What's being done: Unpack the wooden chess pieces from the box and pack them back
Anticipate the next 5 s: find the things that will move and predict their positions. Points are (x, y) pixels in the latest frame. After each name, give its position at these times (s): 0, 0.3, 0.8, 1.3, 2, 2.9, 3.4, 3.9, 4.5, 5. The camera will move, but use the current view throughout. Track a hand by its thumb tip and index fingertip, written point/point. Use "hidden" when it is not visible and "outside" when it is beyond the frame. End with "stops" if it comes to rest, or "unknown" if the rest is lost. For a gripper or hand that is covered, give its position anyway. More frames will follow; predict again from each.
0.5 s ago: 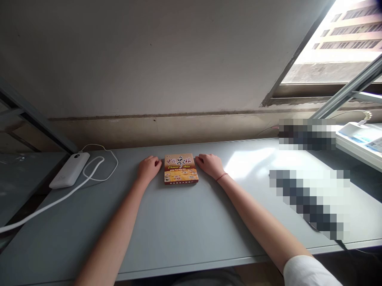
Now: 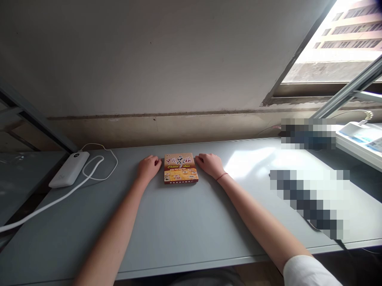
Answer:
orange printed chess box lid: (180, 168) (180, 168) (180, 168) (183, 167) (178, 159) (144, 173) stops
left hand: (159, 160)/(158, 166) (159, 160)/(158, 166) (160, 157)/(158, 165) (180, 162)/(179, 153) (185, 172)/(189, 155) (163, 165)/(160, 157) (166, 164)/(165, 155) (167, 159)/(164, 160) stops
right hand: (198, 157)/(201, 165) (198, 157)/(201, 165) (197, 156)/(200, 164) (193, 153)/(194, 164) (193, 155)/(186, 147) (196, 159)/(190, 156) (194, 161)/(188, 157) (192, 162)/(187, 158) stops

